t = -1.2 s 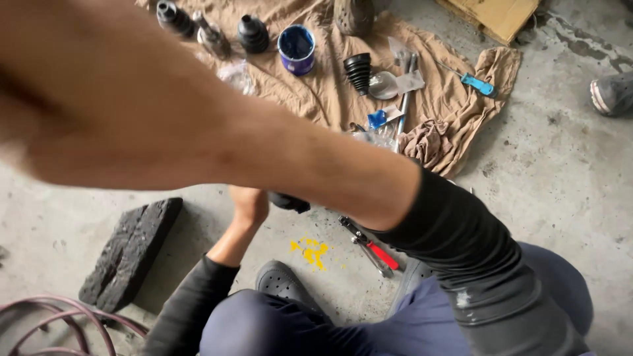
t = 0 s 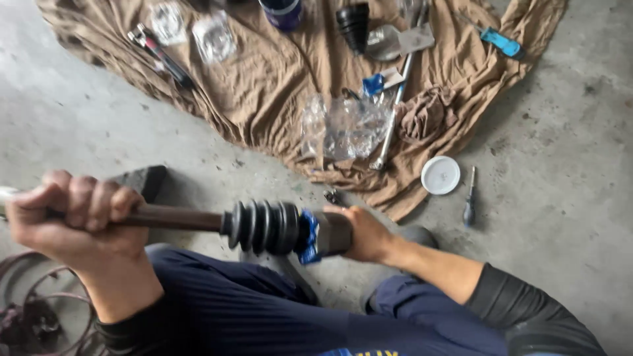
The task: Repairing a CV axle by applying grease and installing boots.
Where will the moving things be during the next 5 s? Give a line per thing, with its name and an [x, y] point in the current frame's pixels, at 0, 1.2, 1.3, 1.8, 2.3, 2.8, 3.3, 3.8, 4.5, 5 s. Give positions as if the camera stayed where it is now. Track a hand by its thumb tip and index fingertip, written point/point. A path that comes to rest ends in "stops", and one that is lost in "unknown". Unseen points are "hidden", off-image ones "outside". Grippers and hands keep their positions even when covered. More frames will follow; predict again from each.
CV axle shaft with black boot and greased joint: [193, 220] [163, 213] [163, 208] [157, 205] [162, 191] [168, 186] [203, 185] [192, 192] [198, 169] [186, 169]
left hand: [40, 185]/[60, 220] [8, 192]/[30, 226] [13, 187]/[33, 224] [29, 183]/[53, 215] [47, 161]/[66, 184] [38, 166]/[59, 191] [65, 180]/[75, 198] [58, 180]/[67, 199] [64, 177]/[73, 190] [46, 184]/[59, 198]
right hand: [327, 243]/[321, 225] [317, 221]/[312, 206] [318, 222]/[308, 204] [332, 243]/[286, 150] [300, 242]/[292, 139] [302, 218]/[294, 142] [307, 199]/[303, 136] [317, 209]/[299, 144] [316, 171]/[333, 100] [325, 165]/[320, 93]

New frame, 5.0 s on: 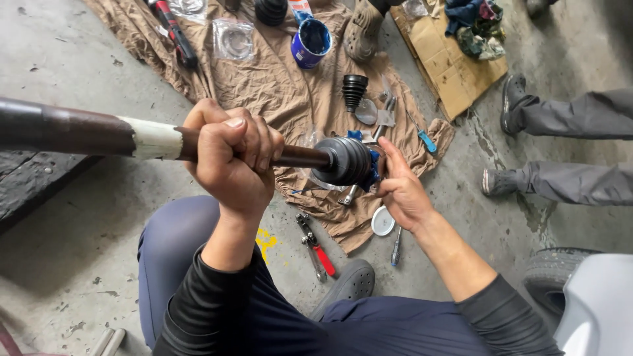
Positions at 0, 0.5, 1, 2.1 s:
CV axle shaft with black boot and greased joint: [293, 156] [288, 159] [283, 170] [297, 174]
left hand: [227, 120]/[223, 139] [216, 121]/[213, 143] [225, 121]/[220, 143] [264, 134]/[249, 158]
right hand: [383, 189]/[381, 137] [361, 216]/[382, 186] [374, 229]/[360, 213] [348, 213]/[351, 170]

